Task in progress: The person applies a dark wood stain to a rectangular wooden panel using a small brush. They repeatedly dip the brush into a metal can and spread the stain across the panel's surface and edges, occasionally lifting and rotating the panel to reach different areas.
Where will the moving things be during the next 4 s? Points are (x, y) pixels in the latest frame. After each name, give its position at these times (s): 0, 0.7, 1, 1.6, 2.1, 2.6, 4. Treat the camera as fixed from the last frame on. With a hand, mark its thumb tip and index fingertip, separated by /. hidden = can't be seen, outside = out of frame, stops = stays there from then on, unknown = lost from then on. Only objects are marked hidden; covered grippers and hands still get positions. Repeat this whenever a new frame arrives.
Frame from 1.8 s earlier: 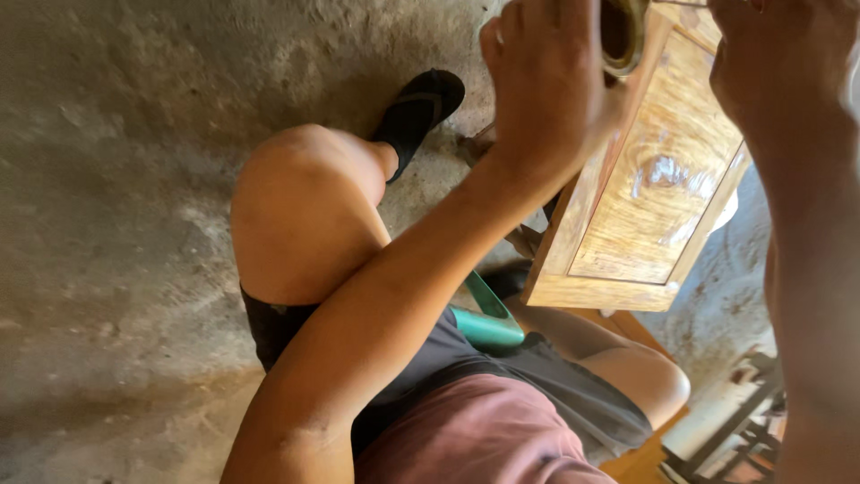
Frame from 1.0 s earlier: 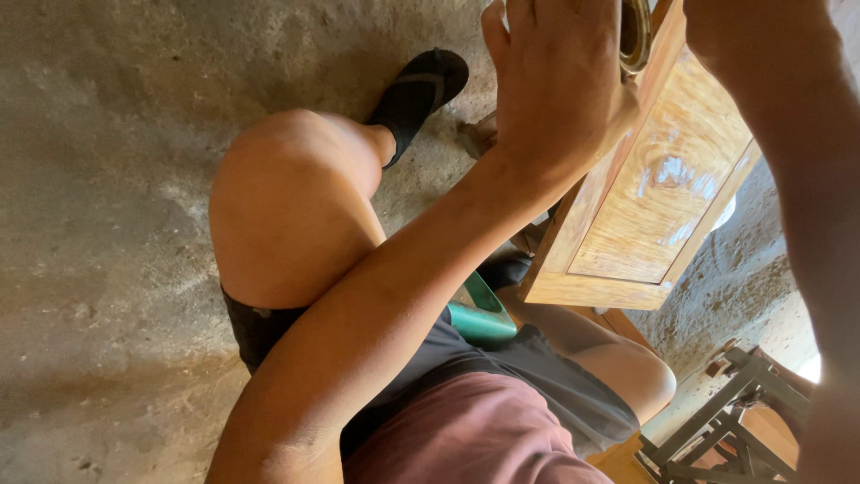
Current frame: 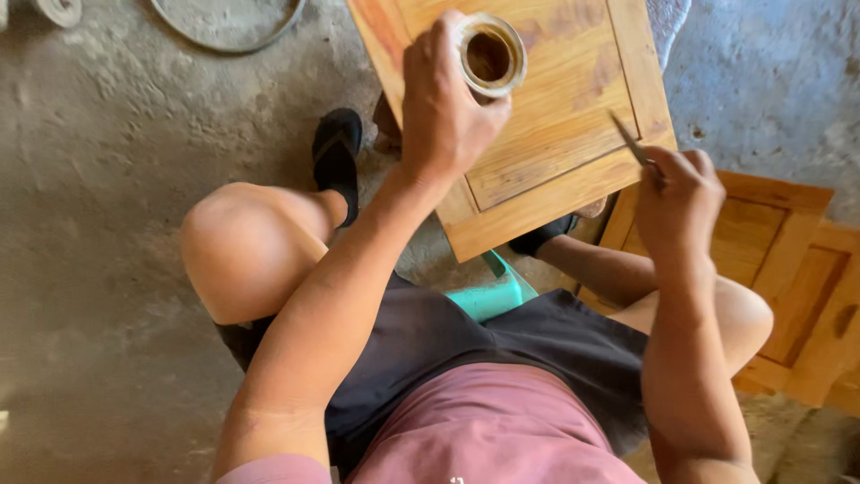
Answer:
small open metal can of stain: (488, 58) (515, 29) (572, 99) (597, 132) (557, 114) (565, 124) (627, 139)
small thin flat brush: (632, 142) (521, 134) (638, 151) (666, 108) (654, 135) (634, 140) (599, 182)
left hand: (499, 83)/(459, 12) (533, 63)/outside (571, 128)/(583, 57) (586, 151)/(611, 90) (550, 135)/(572, 75) (557, 147)/(580, 85) (618, 175)/(636, 105)
right hand: (649, 166)/(645, 152) (541, 162)/(531, 135) (665, 174)/(649, 157) (686, 127)/(677, 117) (668, 135)/(658, 126) (663, 146)/(654, 137) (604, 201)/(608, 183)

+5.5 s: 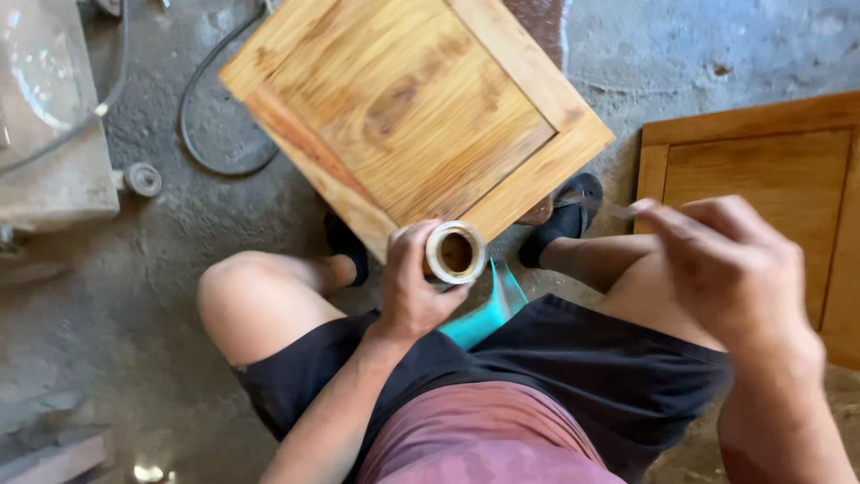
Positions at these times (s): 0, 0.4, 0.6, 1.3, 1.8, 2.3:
small open metal can of stain: (454, 253) (422, 267) (397, 235) (321, 61) (346, 65) (341, 62)
small thin flat brush: (629, 211) (436, 270) (462, 216) outside outside outside
left hand: (472, 269)/(440, 217) (434, 284)/(402, 234) (415, 258)/(371, 203) (355, 79)/(284, 40) (375, 86)/(312, 57) (371, 82)/(298, 41)
right hand: (673, 234)/(656, 210) (466, 287)/(447, 263) (508, 217)/(495, 217) (523, 5)/outside outside outside

